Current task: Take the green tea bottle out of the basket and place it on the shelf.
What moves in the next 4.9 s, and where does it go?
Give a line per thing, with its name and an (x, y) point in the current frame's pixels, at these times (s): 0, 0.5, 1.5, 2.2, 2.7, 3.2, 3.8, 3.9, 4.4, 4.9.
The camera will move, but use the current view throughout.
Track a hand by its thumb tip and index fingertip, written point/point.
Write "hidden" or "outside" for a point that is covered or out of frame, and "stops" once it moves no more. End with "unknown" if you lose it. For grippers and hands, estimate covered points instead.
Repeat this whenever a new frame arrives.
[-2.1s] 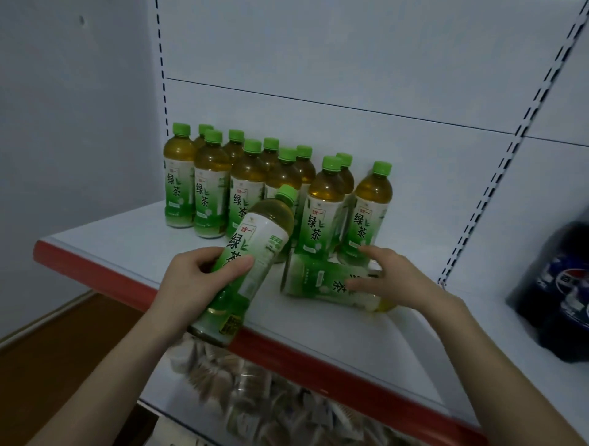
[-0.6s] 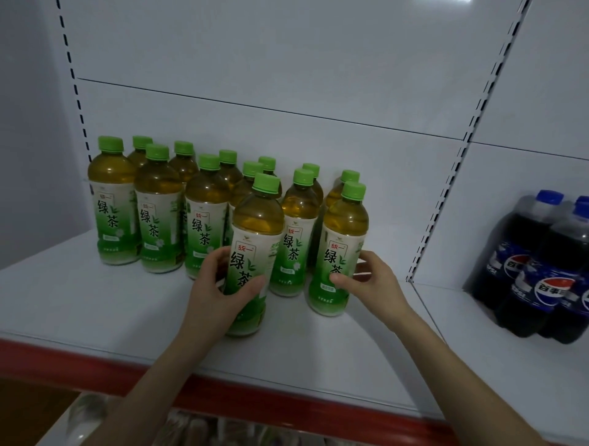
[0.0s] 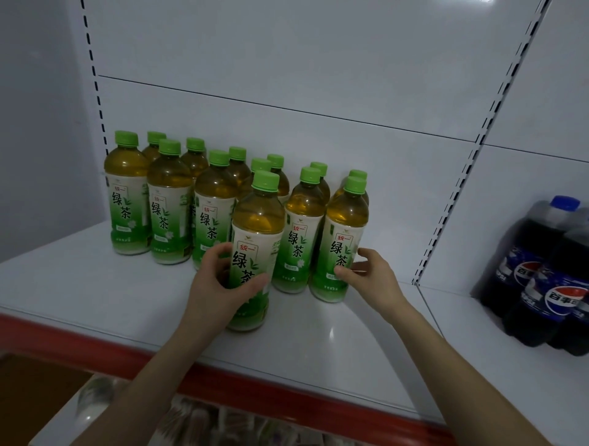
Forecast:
green tea bottle: (252, 252) (261, 245) (99, 208) (94, 205) stops
left hand: (265, 277)/(240, 241) (277, 273)/(244, 242) (13, 279)/(46, 264) (16, 283)/(52, 279) (13, 277)/(36, 280) outside unknown
right hand: (334, 265)/(352, 248) (278, 242)/(288, 212) (82, 207)/(104, 193) (76, 204)/(96, 188) (82, 239)/(98, 240) outside outside outside outside outside

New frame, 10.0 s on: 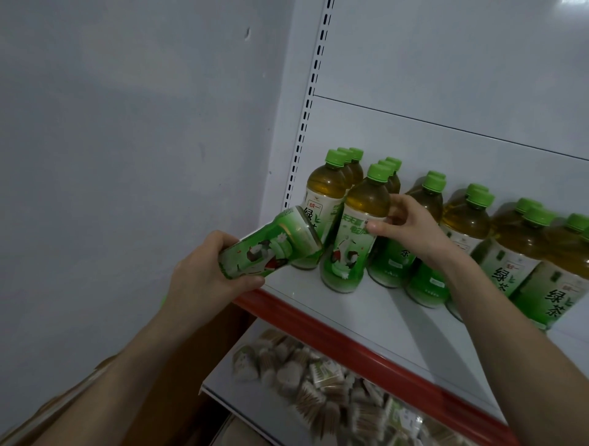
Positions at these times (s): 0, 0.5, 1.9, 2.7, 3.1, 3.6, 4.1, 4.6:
green tea bottle: (255, 253) (253, 258) (249, 267) (250, 269) (269, 265) (364, 252) (395, 253) (438, 239)
left hand: (269, 280)/(242, 249) (264, 285)/(239, 255) (259, 294)/(237, 261) (262, 296)/(240, 263) (280, 294)/(261, 257) (354, 262)/(326, 207) (387, 240)/(362, 204) (405, 230)/(386, 195)
right hand: (364, 225)/(382, 193) (363, 229)/(380, 207) (351, 236)/(364, 227) (351, 244)/(360, 226) (372, 227)/(371, 226) (408, 269)/(416, 239) (427, 292)/(426, 273) (421, 270)/(425, 244)

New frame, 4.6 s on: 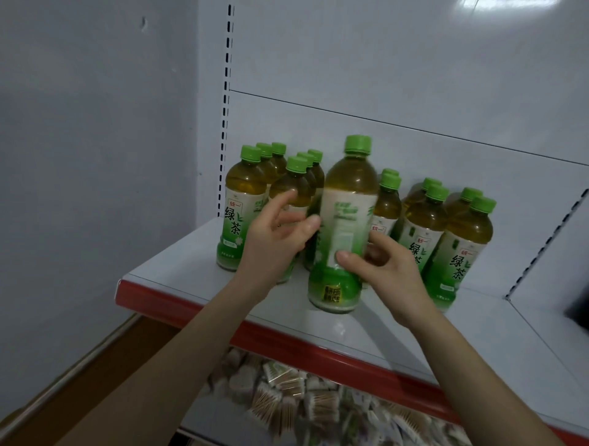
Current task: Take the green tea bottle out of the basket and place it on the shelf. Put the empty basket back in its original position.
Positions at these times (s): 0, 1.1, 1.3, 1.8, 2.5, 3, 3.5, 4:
green tea bottle: (343, 225) (345, 234) (333, 237) (330, 234) stops
left hand: (317, 220)/(299, 187) (287, 297)/(274, 289) (280, 302)/(271, 298) (282, 301)/(271, 298) (281, 298)/(264, 301) (147, 409)/(131, 408) outside outside
right hand: (335, 257)/(338, 231) (330, 257)/(347, 226) (320, 260)/(335, 229) (320, 255)/(331, 226) (314, 264)/(320, 249) (176, 341)/(174, 292) outside outside

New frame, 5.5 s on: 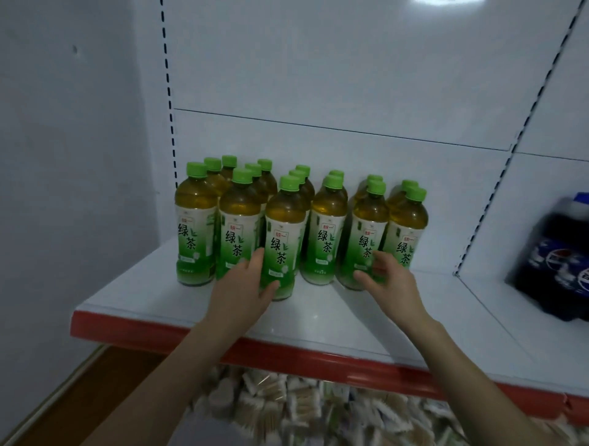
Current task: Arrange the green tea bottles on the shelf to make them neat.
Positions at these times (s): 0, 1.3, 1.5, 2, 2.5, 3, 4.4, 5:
green tea bottle: (402, 237) (333, 246) stops
green tea bottle: (399, 202) (399, 202) (399, 202) (399, 202) (400, 226) (411, 246) (373, 252) (333, 237)
left hand: (278, 274)/(259, 237) (284, 275)/(261, 228) (284, 274)/(260, 229) (284, 278)/(261, 230) (283, 277)/(260, 230) (282, 278)/(260, 231) (271, 276)/(258, 240) (197, 247)/(178, 214)
right hand: (355, 271)/(365, 253) (316, 272)/(344, 255) (311, 271)/(344, 254) (362, 252)/(363, 249) (382, 251)/(403, 247) (388, 275)/(407, 265) (351, 298)/(372, 306) (216, 211)/(221, 202)

